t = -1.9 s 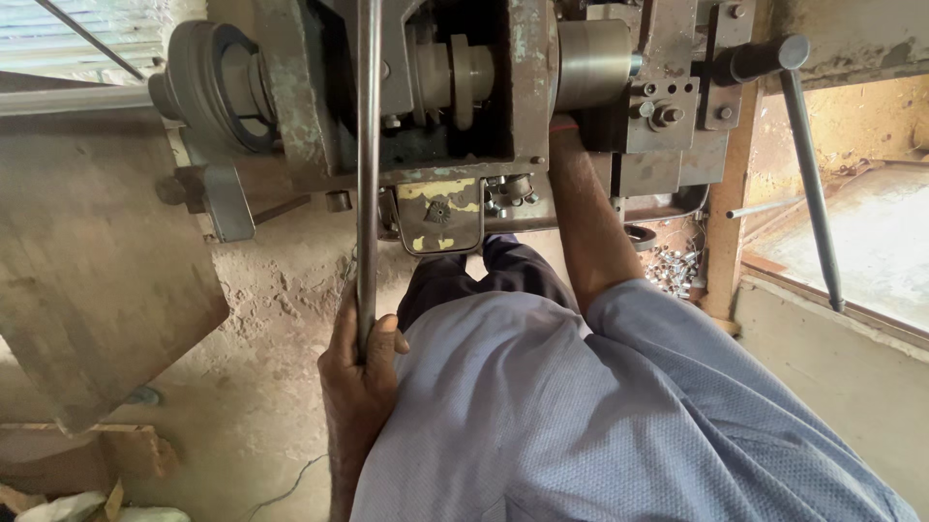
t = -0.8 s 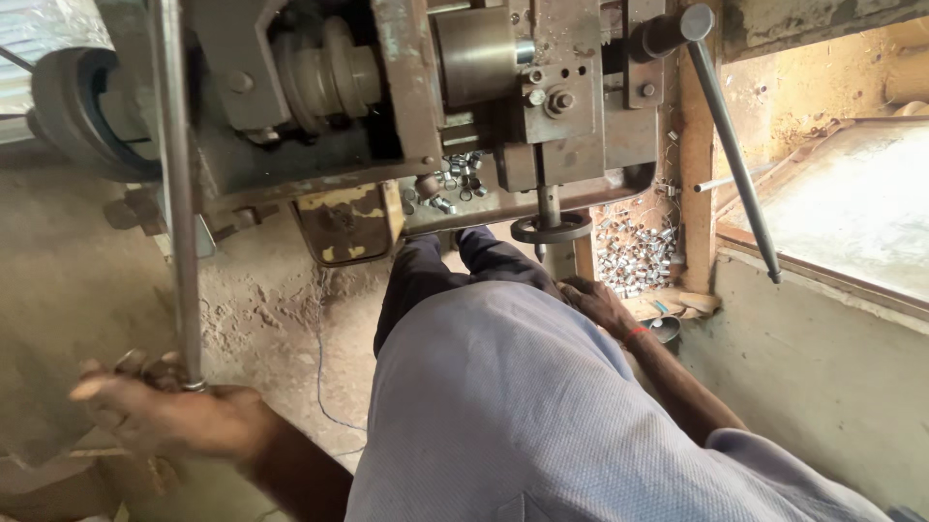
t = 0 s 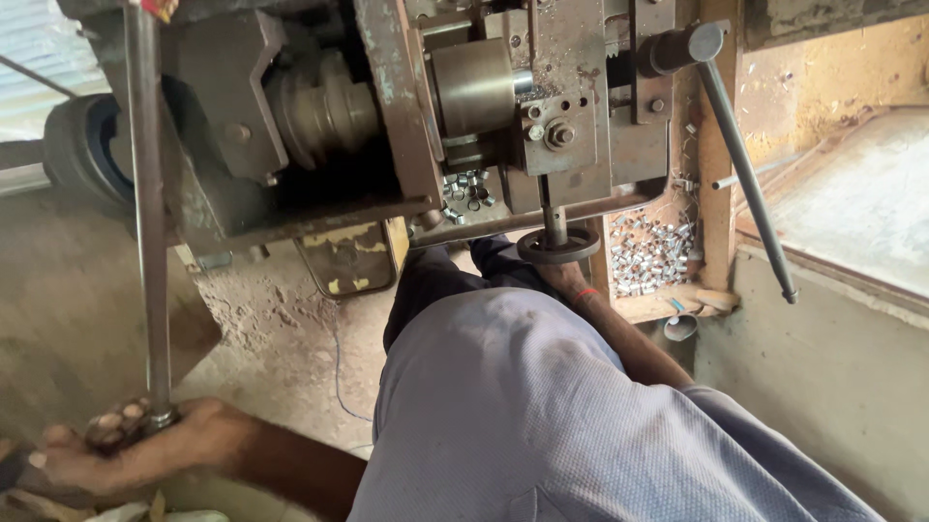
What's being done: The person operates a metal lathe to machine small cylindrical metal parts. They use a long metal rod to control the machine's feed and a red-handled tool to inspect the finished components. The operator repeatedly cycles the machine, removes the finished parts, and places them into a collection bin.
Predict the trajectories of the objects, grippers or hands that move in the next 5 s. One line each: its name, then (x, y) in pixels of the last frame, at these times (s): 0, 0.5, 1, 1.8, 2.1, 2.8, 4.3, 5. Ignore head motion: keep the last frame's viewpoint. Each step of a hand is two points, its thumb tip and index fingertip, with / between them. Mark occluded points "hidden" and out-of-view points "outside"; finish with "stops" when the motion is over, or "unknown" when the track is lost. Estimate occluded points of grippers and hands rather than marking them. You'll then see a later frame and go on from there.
long steel lever rod: (149, 203) (132, 206) (129, 208) (129, 207) (128, 205) (121, 210) (136, 199) (120, 207)
left hand: (43, 466)/(63, 427) (79, 423)/(4, 450) (9, 454)/(50, 423) (16, 452)/(54, 418) (7, 448)/(54, 417) (11, 453)/(52, 427) (60, 456)/(50, 430) (71, 425)/(2, 450)
right hand: (517, 245)/(519, 237) (506, 246)/(509, 242) (564, 250)/(554, 244) (529, 262)/(526, 278) (597, 239)/(563, 265) (626, 227)/(589, 265) (558, 247)/(558, 239) (565, 242)/(557, 238)

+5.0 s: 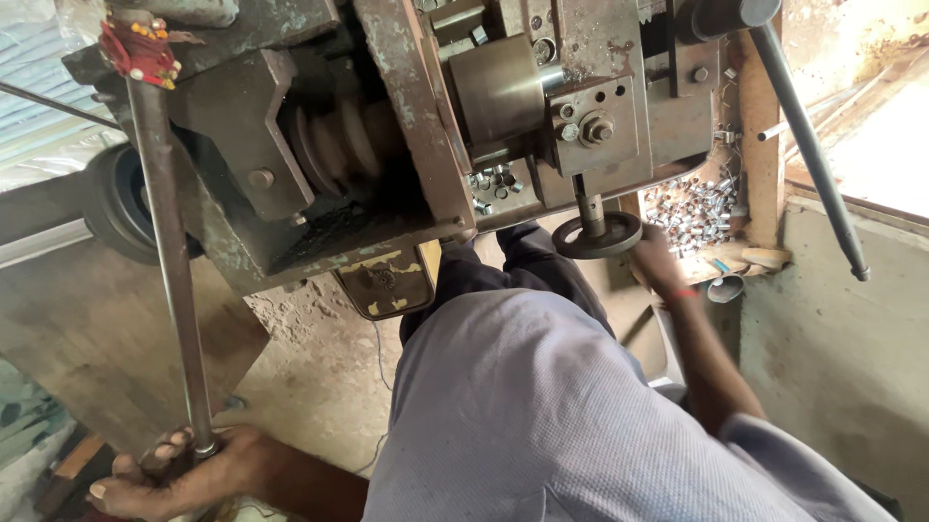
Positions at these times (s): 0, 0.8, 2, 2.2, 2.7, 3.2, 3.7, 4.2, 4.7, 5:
left hand: (155, 453)/(102, 482) (169, 432)/(113, 485) (187, 441)/(127, 486) (172, 444)/(113, 480) (102, 494)/(115, 457) (148, 467)/(101, 473) (135, 481)/(97, 473) (152, 465)/(95, 481) stops
right hand: (607, 237)/(598, 232) (667, 222)/(635, 265) (590, 244)/(584, 234) (569, 251)/(567, 241) (568, 258)/(566, 268) (662, 224)/(631, 264) (645, 233)/(612, 259) (609, 263)/(593, 269) (567, 264)/(566, 261) (593, 245)/(585, 238)

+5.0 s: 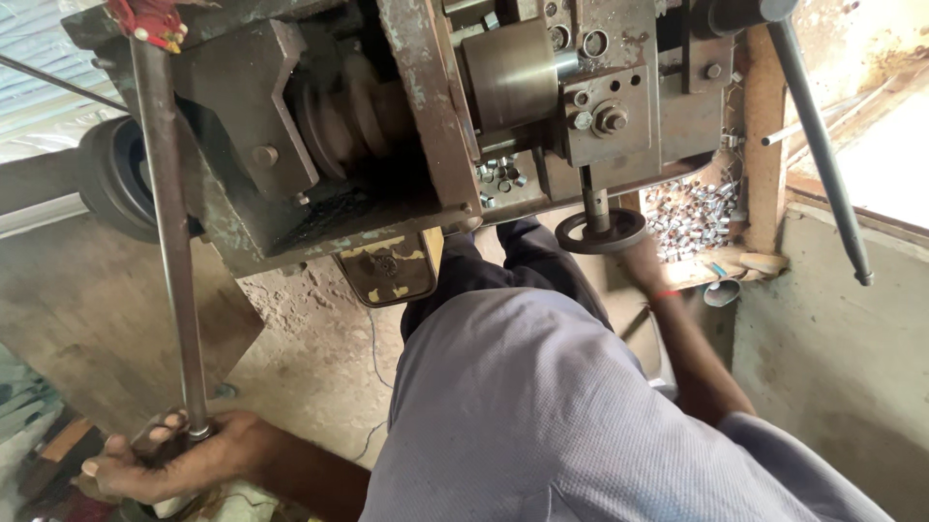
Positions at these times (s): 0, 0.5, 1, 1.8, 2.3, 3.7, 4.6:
left hand: (149, 446)/(87, 461) (149, 444)/(97, 460) (149, 443)/(95, 456) (173, 430)/(117, 466) (153, 436)/(93, 461) (161, 431)/(102, 459) (184, 411)/(121, 458)
right hand: (601, 236)/(593, 229) (669, 219)/(627, 222) (675, 213)/(638, 251) (575, 252)/(574, 250) (613, 250)/(605, 246) (652, 225)/(620, 248) (591, 236)/(589, 227)

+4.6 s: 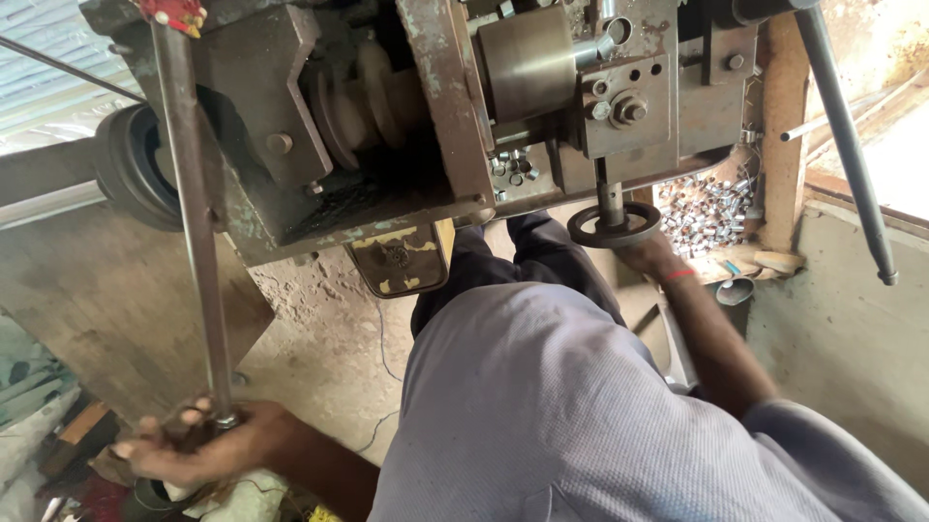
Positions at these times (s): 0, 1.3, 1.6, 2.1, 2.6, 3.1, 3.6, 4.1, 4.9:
left hand: (191, 406)/(130, 451) (166, 418)/(112, 452) (166, 425)/(117, 455) (175, 413)/(115, 455) (168, 425)/(108, 450) stops
right hand: (597, 232)/(595, 224) (687, 209)/(640, 242) (683, 210)/(639, 235) (639, 226)/(622, 246) (606, 256)/(599, 268) (574, 251)/(578, 255) (605, 239)/(595, 259) (686, 213)/(635, 235) (600, 231)/(601, 243)

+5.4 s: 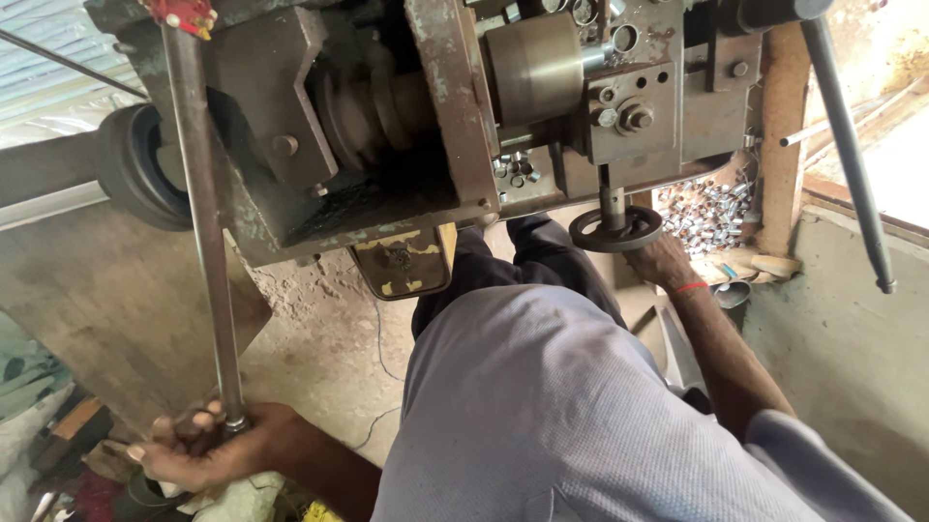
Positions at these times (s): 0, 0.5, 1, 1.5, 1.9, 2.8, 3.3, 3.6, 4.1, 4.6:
left hand: (202, 408)/(142, 457) (172, 409)/(111, 443) (177, 402)/(114, 446) (173, 416)/(116, 445) (180, 411)/(127, 446) (146, 446)/(107, 437) (165, 419)/(107, 443) (158, 412)/(102, 441) (165, 416)/(113, 439) (159, 428)/(107, 449)
right hand: (608, 233)/(603, 232) (611, 231)/(610, 223) (688, 215)/(640, 226) (697, 209)/(649, 242) (581, 233)/(583, 238) (620, 251)/(608, 257) (659, 222)/(628, 226) (691, 207)/(642, 236) (658, 222)/(632, 249) (622, 252)/(600, 263)

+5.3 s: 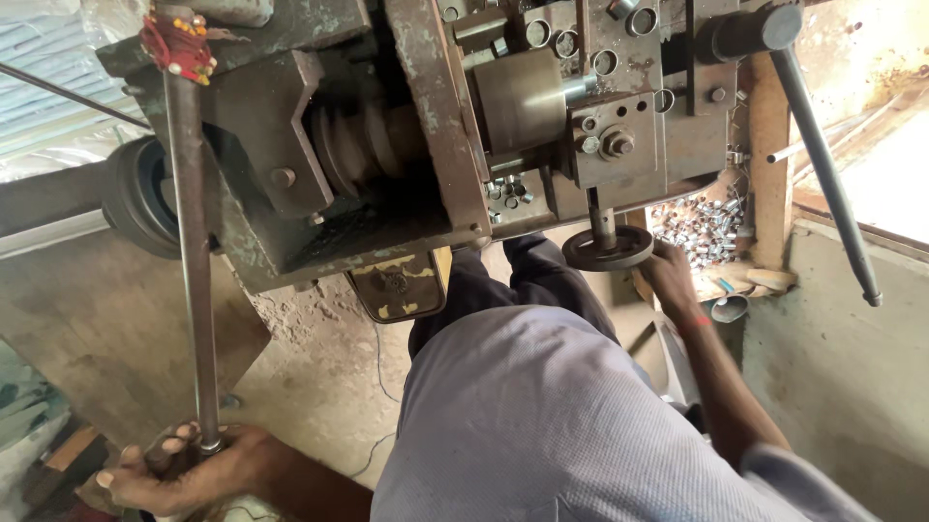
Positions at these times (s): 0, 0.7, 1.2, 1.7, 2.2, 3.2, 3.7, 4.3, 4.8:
left hand: (166, 437)/(103, 478) (155, 442)/(94, 476) (181, 428)/(97, 478) (186, 423)/(98, 475) (175, 440)/(109, 484) (167, 434)/(102, 478) (186, 426)/(109, 480) (177, 439)/(110, 486) (172, 440)/(104, 481)
right hand: (618, 257)/(610, 249) (672, 232)/(633, 263) (671, 230)/(637, 267) (624, 263)/(613, 266) (577, 258)/(572, 256) (676, 233)/(642, 272) (650, 243)/(617, 273) (578, 270)/(573, 275) (607, 273)/(603, 264)

